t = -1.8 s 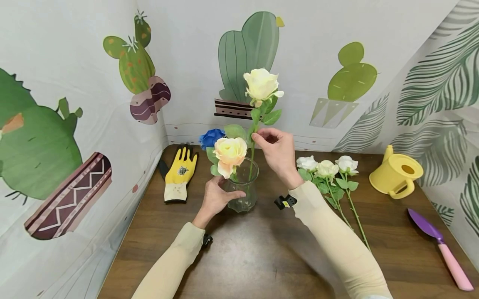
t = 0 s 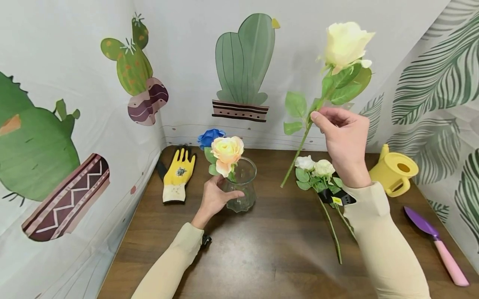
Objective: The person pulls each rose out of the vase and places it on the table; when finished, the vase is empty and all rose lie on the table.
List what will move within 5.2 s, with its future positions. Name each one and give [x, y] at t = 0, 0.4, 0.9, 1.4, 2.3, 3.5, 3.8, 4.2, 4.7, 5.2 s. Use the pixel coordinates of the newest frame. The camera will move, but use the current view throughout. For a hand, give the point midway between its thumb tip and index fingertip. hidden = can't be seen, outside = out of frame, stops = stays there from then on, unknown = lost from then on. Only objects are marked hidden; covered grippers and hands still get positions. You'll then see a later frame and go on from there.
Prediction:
pale yellow rose: [332, 80] [309, 118] [295, 155] [293, 171] [291, 173] [292, 169] stops
peach rose: [228, 159] [228, 159] [228, 159] [228, 159] [228, 159] [228, 159] [226, 155] [228, 152] [239, 146] [255, 132]
right hand: [314, 113] [307, 141] [298, 173] [301, 191] [298, 189] [238, 164] [229, 160] [231, 157] [239, 151] [251, 137]

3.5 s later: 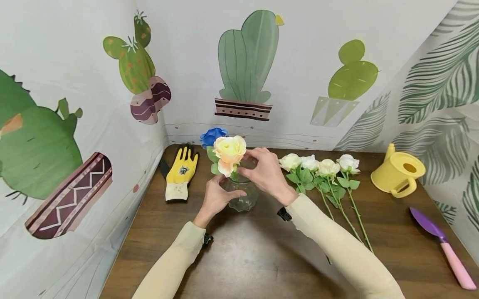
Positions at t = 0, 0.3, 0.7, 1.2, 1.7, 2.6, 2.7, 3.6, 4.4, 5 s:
peach rose: [231, 158] [229, 157] [232, 155] [241, 147] [256, 132] [295, 106] [298, 104] [342, 101] [297, 151] [280, 168]
right hand: [241, 164] [232, 159] [233, 157] [242, 150] [254, 136] [287, 111] [289, 110] [328, 107] [296, 158] [281, 176]

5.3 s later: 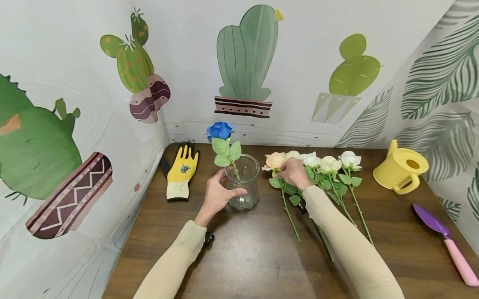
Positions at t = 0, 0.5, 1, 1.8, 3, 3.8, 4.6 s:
blue rose: [224, 143] [224, 143] [224, 143] [224, 143] [224, 143] [237, 139] [251, 138]
right hand: [280, 178] [280, 180] [280, 181] [277, 159] [232, 170] [233, 167] [238, 164]

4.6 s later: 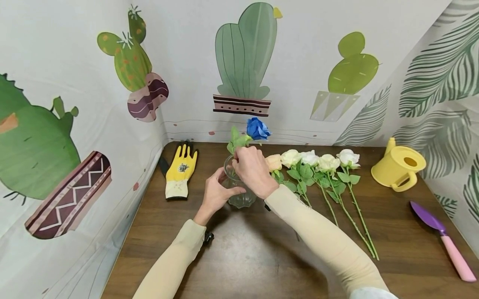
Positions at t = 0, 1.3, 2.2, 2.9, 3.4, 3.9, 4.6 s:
blue rose: [250, 136] [224, 131] [256, 94] [302, 79] [277, 125] [264, 156] [264, 168]
right hand: [238, 163] [243, 150] [269, 122] [301, 114] [289, 149] [277, 172] [275, 183]

